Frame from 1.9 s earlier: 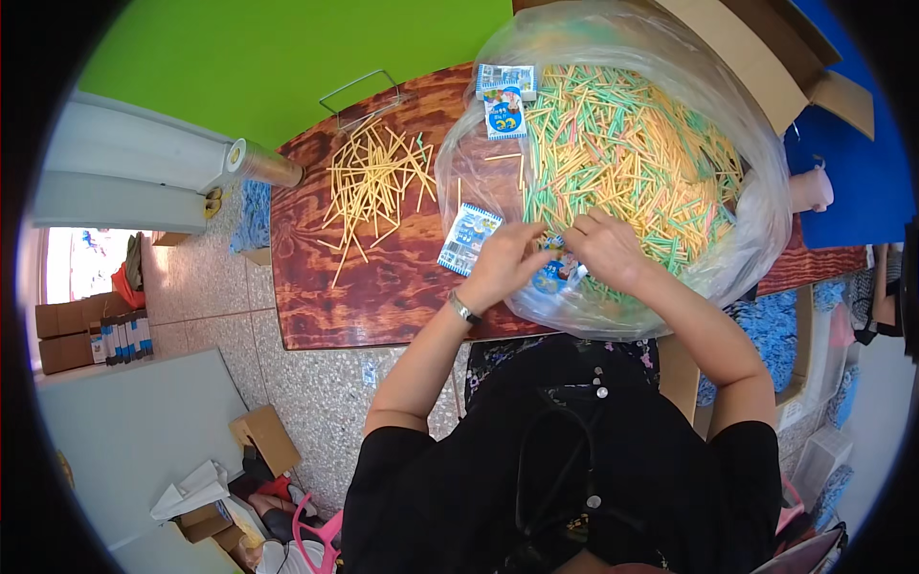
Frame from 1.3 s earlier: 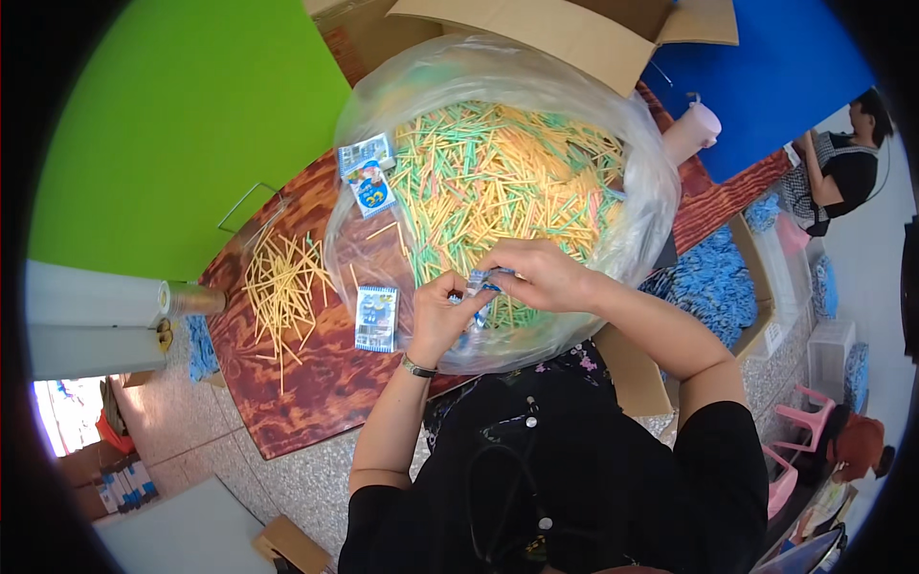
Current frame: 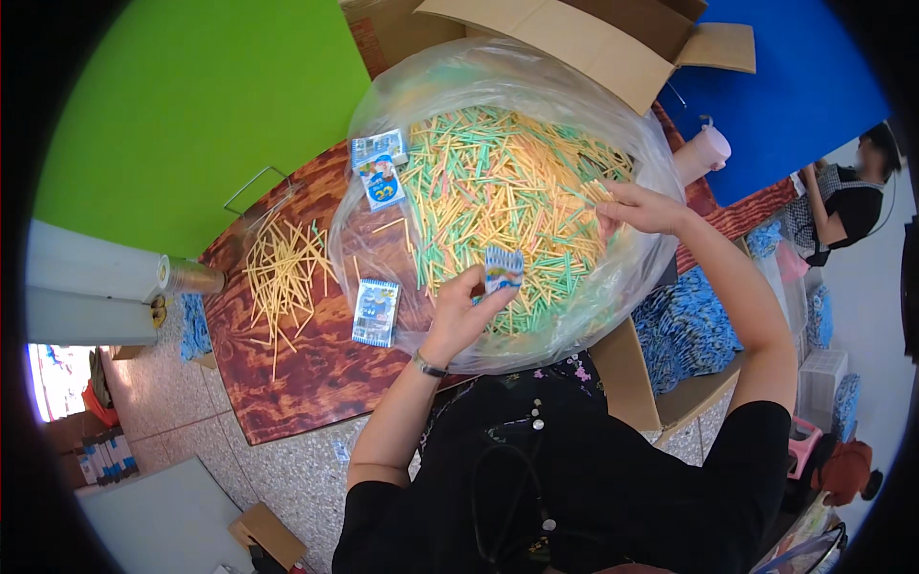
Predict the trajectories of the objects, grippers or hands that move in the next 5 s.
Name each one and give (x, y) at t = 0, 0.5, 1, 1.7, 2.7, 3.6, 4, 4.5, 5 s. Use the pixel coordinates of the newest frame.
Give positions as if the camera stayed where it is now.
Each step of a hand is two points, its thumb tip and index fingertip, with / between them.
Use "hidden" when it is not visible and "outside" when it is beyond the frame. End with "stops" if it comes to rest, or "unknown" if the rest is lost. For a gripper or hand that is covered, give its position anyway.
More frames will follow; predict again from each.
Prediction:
blue and white candy packet: (501, 270) (499, 250) (478, 263) (464, 263) (469, 241) (380, 185) stops
blue and white candy packet: hidden hidden hidden (416, 337) (416, 337) (416, 337) (420, 329) (437, 315) (524, 275)
bunch of colored candy straws: (599, 195) (535, 258) (562, 215) (484, 241) (466, 233) hidden hidden hidden hidden
left hand: (511, 292)/(502, 285) (507, 266)/(510, 248) (486, 284)/(484, 268) (469, 274)/(451, 268) (467, 259)/(449, 247) (371, 187)/(369, 193) (396, 234)/(388, 222) (454, 311)/(452, 304) (516, 294)/(495, 291)
right hand: (599, 209)/(599, 211) (529, 246)/(529, 266) (576, 225)/(578, 217) (508, 254)/(515, 225) (487, 232)/(462, 199) (415, 203)/(416, 194) (470, 306)/(474, 288) (470, 287)/(474, 278) (526, 280)/(517, 260)

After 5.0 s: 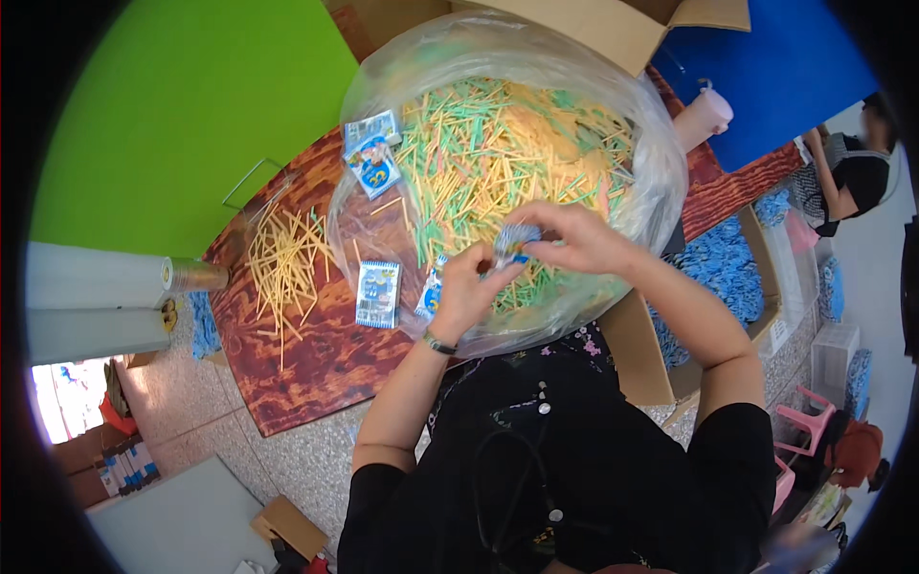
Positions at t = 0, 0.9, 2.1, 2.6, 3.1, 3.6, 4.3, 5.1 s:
blue and white candy packet: (513, 244) (587, 304) (553, 261) (512, 221) (462, 235) (462, 251) (426, 220) (390, 192)
bunch of colored candy straws: hidden hidden (625, 176) (568, 241) (519, 206) (492, 220) (440, 203) hidden
left hand: (519, 268)/(497, 267) (579, 328)/(576, 306) (554, 283)/(550, 265) (528, 212)/(536, 186) (483, 244)/(464, 233) (477, 250)/(460, 236) (453, 236)/(425, 208) (382, 213)/(385, 200)
right hand: (527, 253)/(516, 233) (656, 203)/(649, 198) (628, 187)/(627, 180) (547, 235)/(543, 248) (523, 229)/(542, 213) (519, 229)/(528, 204) (465, 209)/(444, 193) (444, 195)/(437, 190)

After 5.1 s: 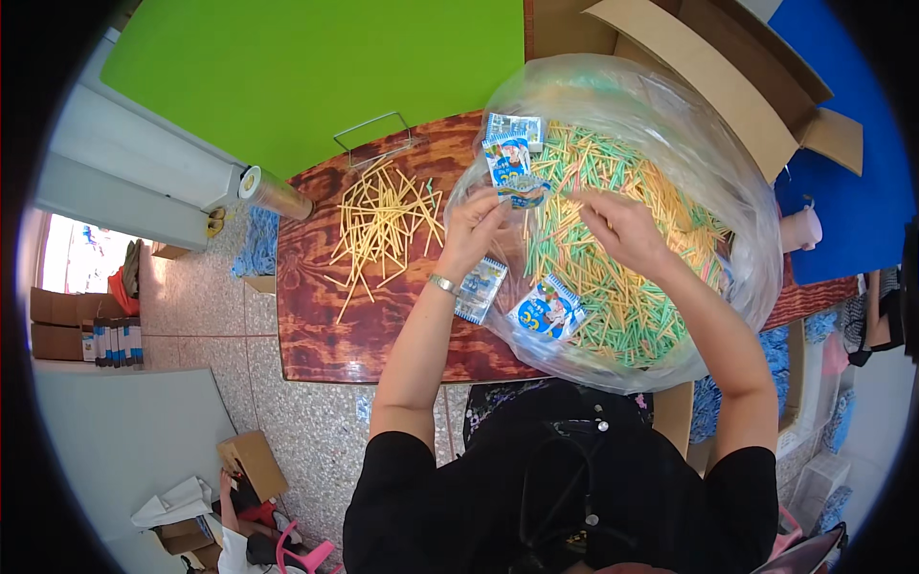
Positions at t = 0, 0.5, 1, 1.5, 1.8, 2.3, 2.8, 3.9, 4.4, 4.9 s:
blue and white candy packet: (523, 194) (507, 166) stops
blue and white candy packet: (547, 310) (542, 304) (555, 301) (605, 294) (628, 307) (647, 318) (648, 317) (601, 215) (602, 243) (637, 229)
left hand: (506, 210)/(511, 199) (508, 175)/(509, 175) (548, 276)/(545, 264) (587, 301)/(578, 297) (607, 318)/(588, 312) (623, 334)/(606, 325) (622, 331)/(606, 324) (588, 211)/(593, 202) (576, 244)/(579, 226) (610, 215)/(623, 203)
right hand: (583, 219)/(576, 211) (559, 293)/(571, 275) (581, 276)/(584, 270) (602, 292)/(608, 283) (674, 275)/(672, 263) (718, 278)/(708, 271) (712, 288)/(707, 282) (619, 274)/(613, 293) (598, 275)/(605, 286) (617, 299)/(628, 318)

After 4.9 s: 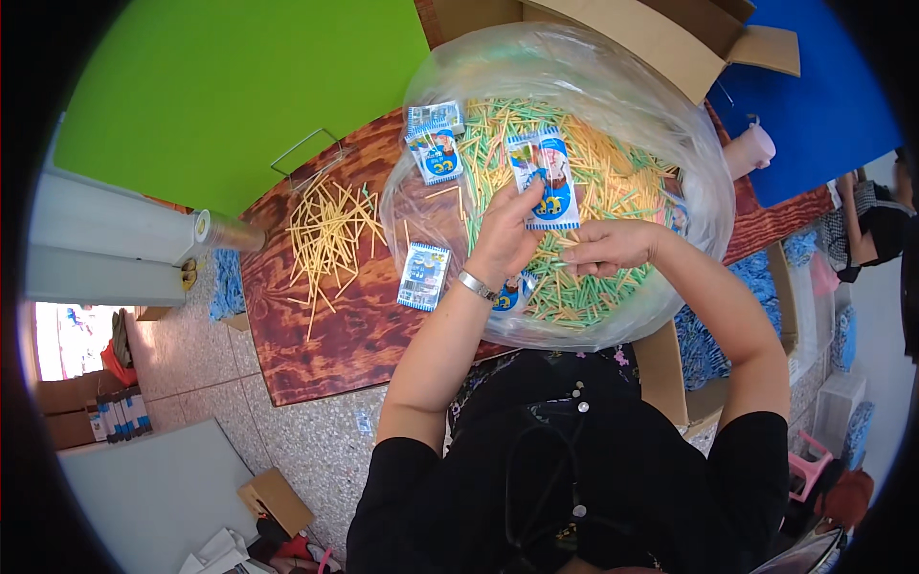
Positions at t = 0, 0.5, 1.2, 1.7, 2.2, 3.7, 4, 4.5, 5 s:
blue and white candy packet: (544, 179) (494, 199) (491, 206) (520, 242) (514, 242) (456, 245) (451, 243) (452, 249) (461, 213)
bunch of colored candy straws: (570, 251) (548, 242) (592, 204) (594, 202) (597, 200) (453, 207) (455, 213) (480, 221) (472, 196)
left hand: (531, 177)/(545, 162) (490, 205)/(490, 186) (494, 217)/(497, 204) (518, 254)/(511, 260) (522, 259)/(509, 260) (451, 265)/(431, 255) (453, 260)/(424, 248) (454, 257)/(434, 249) (459, 231)/(442, 208)
right hand: (562, 259)/(580, 276) (539, 240)/(543, 260) (591, 214)/(598, 205) (615, 239)/(618, 238) (594, 219)/(612, 212) (457, 226)/(469, 203) (470, 236)/(481, 209) (498, 233)/(517, 207) (489, 221)/(440, 177)

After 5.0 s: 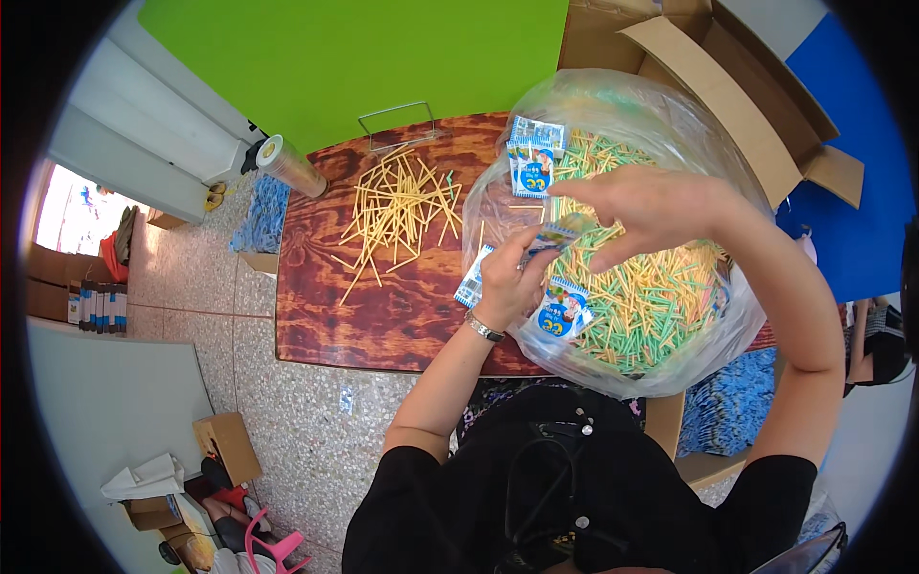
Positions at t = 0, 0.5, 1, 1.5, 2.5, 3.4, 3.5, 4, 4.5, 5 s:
blue and white candy packet: (557, 235) (552, 196) (539, 173) stops
blue and white candy packet: (561, 311) (561, 311) (552, 311) (557, 305) (616, 327) (625, 346) (625, 345) (624, 341) (615, 330) (631, 256)
left hand: (548, 251)/(543, 224) (536, 200)/(538, 187) (524, 165)/(516, 155) (555, 290)/(552, 280) (612, 345)/(599, 330) (617, 359)/(610, 346) (618, 360)/(613, 346) (617, 357)/(616, 343) (607, 349)/(607, 334) (625, 254)/(640, 241)
right hand: (598, 254)/(566, 198) (577, 200)/(558, 158) (566, 295)/(579, 280) (590, 286)/(590, 274) (718, 331)/(717, 327) (708, 344)/(706, 338) (705, 344)/(703, 338) (699, 341)/(699, 337) (714, 338)/(711, 323) (650, 290)/(652, 317)

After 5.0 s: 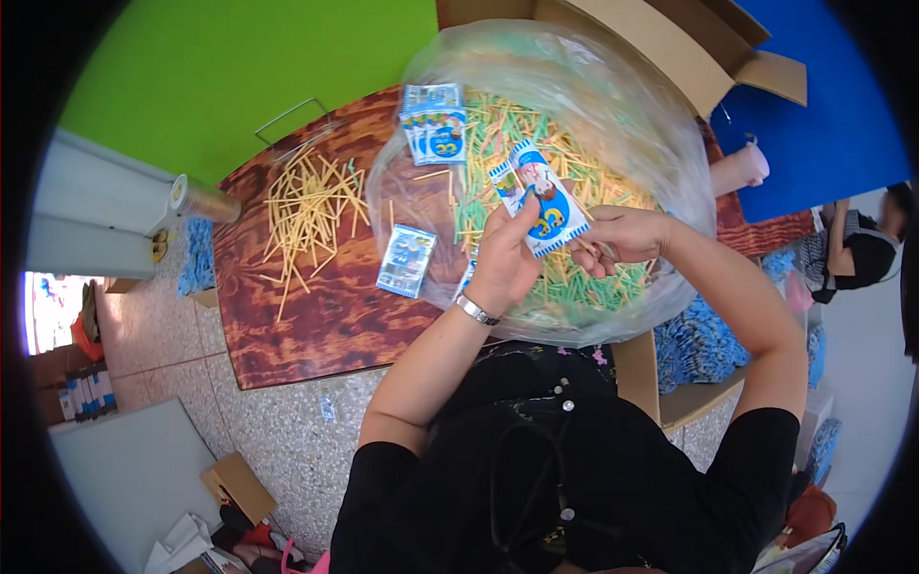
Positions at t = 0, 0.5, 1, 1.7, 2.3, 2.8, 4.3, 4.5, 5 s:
blue and white candy packet: (540, 199) (448, 214) (411, 248) (419, 233) (444, 219) (421, 253) (407, 247) (425, 223) (431, 145)
bunch of colored candy straws: (596, 251) (532, 196) (494, 201) (431, 213) (452, 203) (431, 241) hidden hidden hidden
left hand: (530, 198)/(547, 181) (469, 223)/(468, 212) (427, 255)/(417, 246) (432, 238)/(407, 230) (431, 241)/(421, 222) (431, 263)/(407, 250) (432, 251)/(407, 237) (436, 241)/(411, 222) (451, 224)/(441, 199)
right hand: (572, 231)/(583, 259) (516, 216)/(525, 230) (440, 196)/(447, 190) (435, 237)/(457, 223) (472, 222)/(493, 199) (425, 181)/(425, 175) (432, 228)/(408, 228) (429, 212)/(394, 198) (449, 136)/(447, 130)

